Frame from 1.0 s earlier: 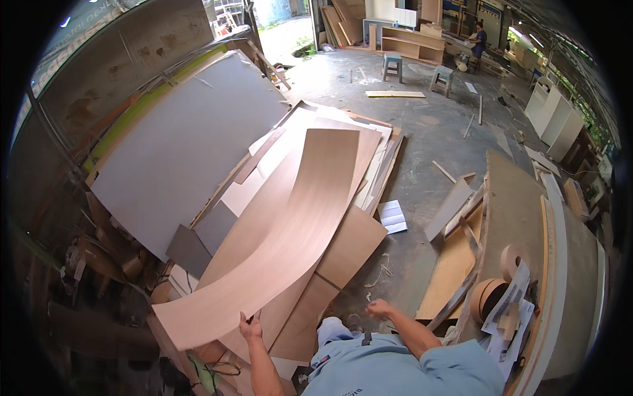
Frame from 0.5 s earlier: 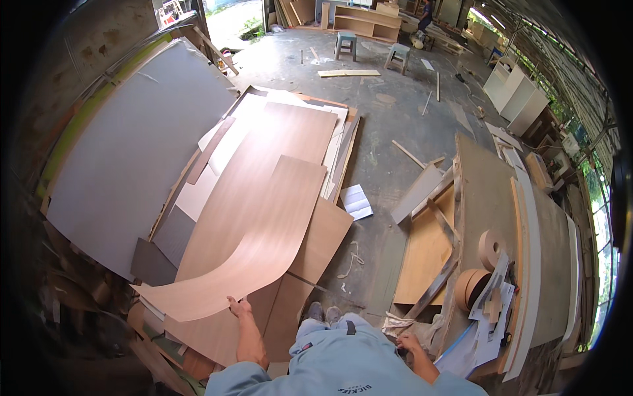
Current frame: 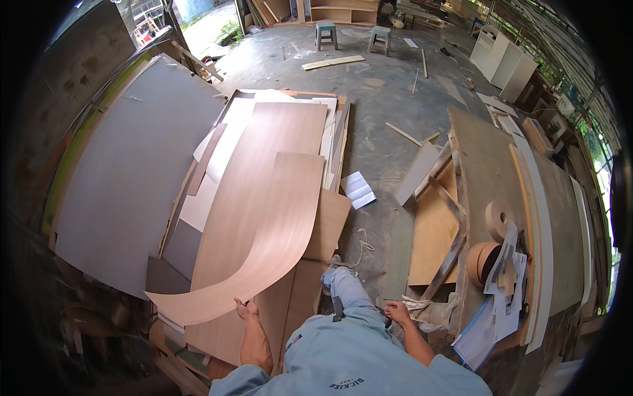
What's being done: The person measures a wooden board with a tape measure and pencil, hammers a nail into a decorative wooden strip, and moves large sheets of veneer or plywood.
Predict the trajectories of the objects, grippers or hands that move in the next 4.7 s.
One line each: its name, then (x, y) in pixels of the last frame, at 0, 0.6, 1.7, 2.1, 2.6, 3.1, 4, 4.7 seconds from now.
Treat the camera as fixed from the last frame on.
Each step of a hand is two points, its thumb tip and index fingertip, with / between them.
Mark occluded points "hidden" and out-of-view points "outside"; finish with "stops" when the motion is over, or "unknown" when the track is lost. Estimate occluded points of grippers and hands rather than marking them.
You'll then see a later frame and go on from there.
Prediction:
long flexible wood veneer sheet: (269, 252) (264, 244) (326, 198) hidden hidden hidden hidden hidden
left hand: (232, 298)/(238, 292) (216, 291)/(221, 284) (348, 259)/(346, 257) (383, 322)/(379, 322) (439, 365)/(436, 365) unknown
right hand: (386, 307)/(385, 304) (396, 327)/(395, 329) (368, 393)/(368, 394) outside outside outside outside outside

